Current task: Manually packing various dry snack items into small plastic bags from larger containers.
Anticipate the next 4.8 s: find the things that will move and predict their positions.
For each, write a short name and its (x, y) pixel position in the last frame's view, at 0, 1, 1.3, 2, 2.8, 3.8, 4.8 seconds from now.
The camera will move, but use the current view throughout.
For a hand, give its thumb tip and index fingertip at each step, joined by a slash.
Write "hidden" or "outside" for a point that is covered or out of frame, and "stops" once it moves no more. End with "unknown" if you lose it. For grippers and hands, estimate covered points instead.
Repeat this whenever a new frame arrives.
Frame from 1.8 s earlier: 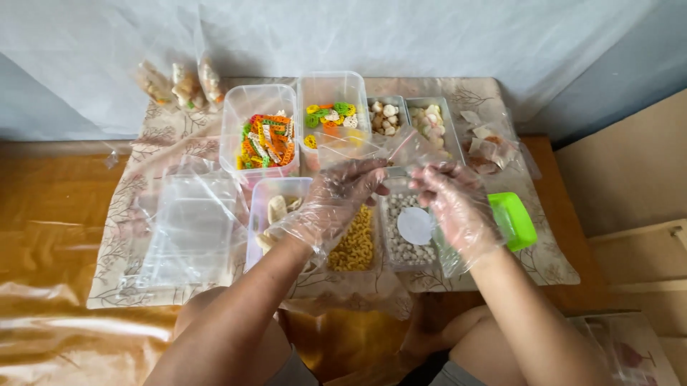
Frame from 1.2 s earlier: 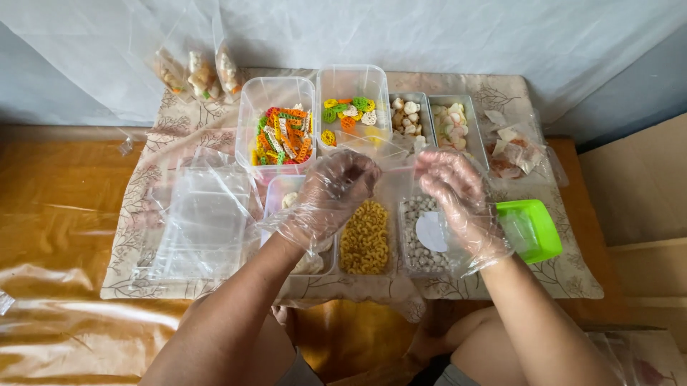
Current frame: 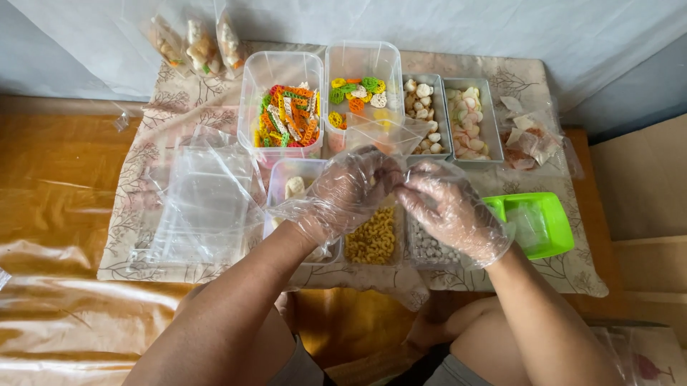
small clear zip bag: (393, 188) (382, 194) (369, 183) (367, 184) (368, 192) (376, 205) (380, 201)
pinch of yellow macaroni: hidden hidden hidden hidden (386, 210) (403, 196) (410, 189)
left hand: (392, 171)/(393, 167) (369, 201)/(373, 190) (381, 177)/(372, 164) (378, 197)/(376, 175) (375, 205)/(371, 181) (387, 216)/(377, 194) (387, 211)/(379, 193)
right hand: (401, 187)/(404, 191) (388, 185)/(391, 185) (377, 219)/(375, 203) (368, 216)/(368, 213) (382, 210)/(375, 203) (395, 204)/(386, 190) (393, 196)/(390, 179)

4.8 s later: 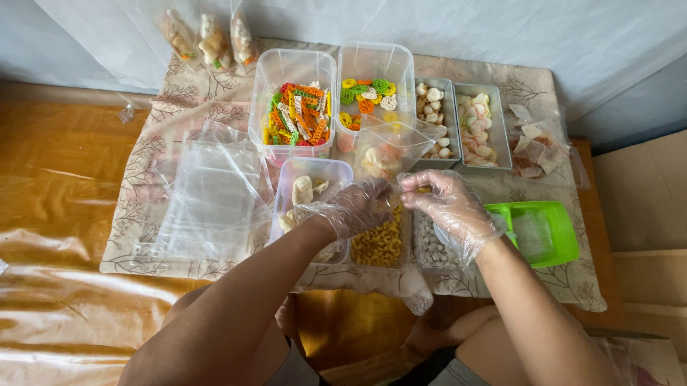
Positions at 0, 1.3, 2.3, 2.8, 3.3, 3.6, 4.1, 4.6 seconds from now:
small clear zip bag: (390, 202) (391, 199) (390, 196) (378, 184) (376, 185) (374, 190) (386, 203) (389, 202)
pinch of yellow macaroni: (422, 191) (417, 188) (408, 191) hidden hidden hidden hidden hidden
pinch of yellow macaroni: hidden hidden hidden hidden hidden (398, 215) (406, 200) (404, 193)
left hand: (396, 212)/(388, 194) (396, 208)/(386, 194) (398, 211)/(384, 193) (388, 187)/(380, 171) (390, 193)/(383, 176) (386, 199)/(377, 180) (392, 211)/(385, 191) (396, 212)/(390, 197)
right hand: (405, 197)/(403, 181) (408, 196)/(397, 181) (414, 200)/(397, 179) (388, 228)/(383, 219) (372, 233)/(367, 223) (395, 226)/(389, 210) (407, 209)/(404, 193) (403, 200)/(405, 183)

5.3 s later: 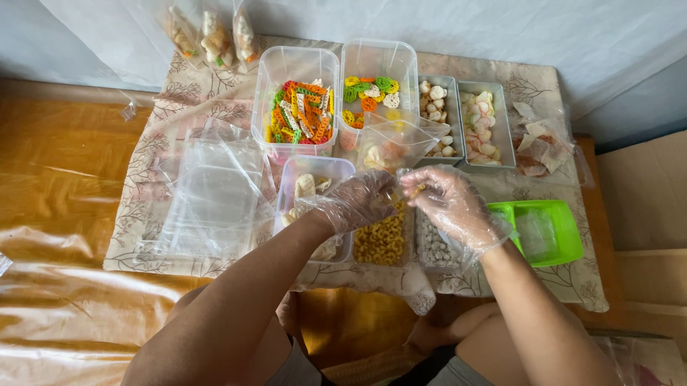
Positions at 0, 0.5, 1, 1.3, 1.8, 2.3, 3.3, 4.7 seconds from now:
small clear zip bag: (394, 196) (392, 192) (390, 191) (381, 181) (381, 185) (389, 197) (377, 187) (381, 183)
left hand: (398, 203)/(395, 190) (397, 209)/(391, 193) (402, 199)/(395, 186) (390, 193)/(386, 175) (380, 186)/(384, 177) (399, 206)/(393, 197) (386, 180)/(388, 176) (393, 185)/(388, 171)
right hand: (417, 195)/(402, 181) (408, 189)/(401, 174) (419, 173)/(416, 161) (378, 232)/(373, 220) (386, 227)/(385, 223) (401, 195)/(403, 183) (385, 224)/(378, 230) (408, 197)/(407, 185)

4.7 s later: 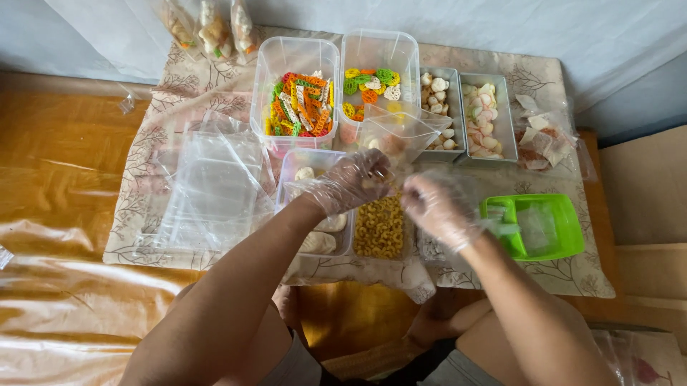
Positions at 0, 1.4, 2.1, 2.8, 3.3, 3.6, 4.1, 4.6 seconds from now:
left hand: (392, 182)/(388, 168) (394, 193)/(388, 187) (382, 171)/(382, 167) (394, 195)/(381, 185) (394, 200)/(388, 186) (395, 197)/(388, 188) (392, 185)/(386, 170) (388, 187)/(380, 172)
right hand: (408, 194)/(407, 182) (397, 178)/(398, 171) (366, 224)/(367, 213) (400, 192)/(404, 184) (400, 179)/(397, 168) (404, 182)/(395, 169) (403, 179)/(402, 174) (370, 215)/(373, 213)

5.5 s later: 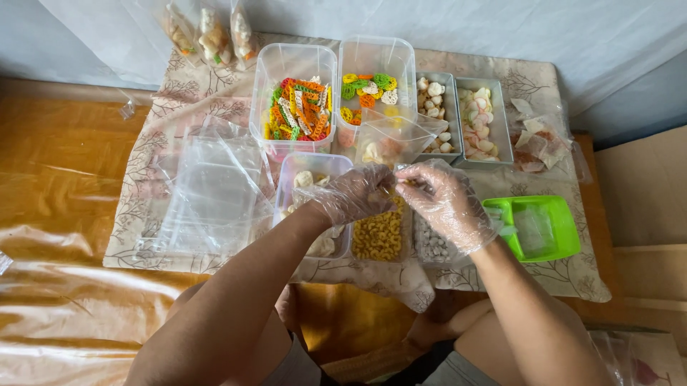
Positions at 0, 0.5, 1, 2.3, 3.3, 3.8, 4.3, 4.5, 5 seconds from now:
small clear zip bag: (388, 191) (390, 190) (386, 164) (400, 166) (397, 152) (391, 159) (390, 170) (388, 171) (383, 172)
left hand: (395, 198)/(392, 187) (394, 194)/(391, 187) (393, 166)/(387, 150) (395, 168)/(386, 150) (396, 173)/(393, 150) (400, 175)/(388, 149) (393, 184)/(386, 164) (394, 179)/(390, 162) (389, 186)/(386, 173)
right hand: (400, 189)/(397, 178) (400, 181)/(398, 176) (401, 181)/(406, 170) (421, 159)/(420, 142) (407, 166)/(415, 134) (401, 170)/(401, 156) (403, 179)/(404, 166) (400, 181)/(403, 168) (397, 185)/(398, 177)

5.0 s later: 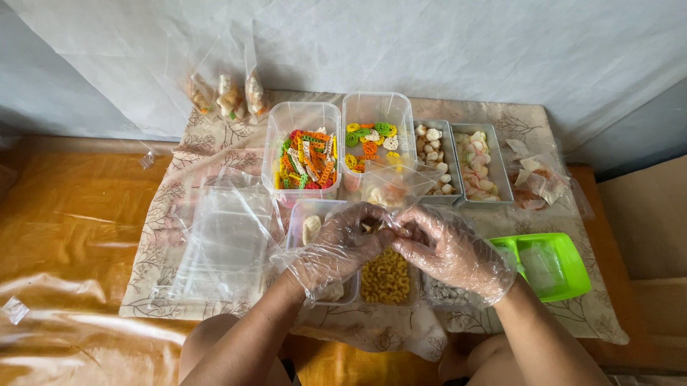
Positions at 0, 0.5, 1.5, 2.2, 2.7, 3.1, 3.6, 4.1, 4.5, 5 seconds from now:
small clear zip bag: (385, 228) (387, 226) (396, 215) (396, 216) (423, 181) (438, 156) (395, 174) (398, 198) stops
left hand: (391, 241)/(388, 228) (386, 236)/(384, 225) (386, 229)/(386, 210) (385, 214)/(383, 205) (386, 183)/(387, 163) (382, 185)/(387, 166) (379, 182)/(377, 171) (381, 183)/(387, 161) (383, 199)/(386, 171) (378, 211)/(380, 193)
right hand: (399, 241)/(400, 233) (404, 235)/(404, 225) (409, 218)/(409, 218) (409, 213)/(410, 213) (437, 180)/(439, 179) (457, 153)/(461, 154) (402, 165)/(404, 162) (489, 161)/(497, 151) (564, 237)/(571, 239) (559, 272)/(560, 264)

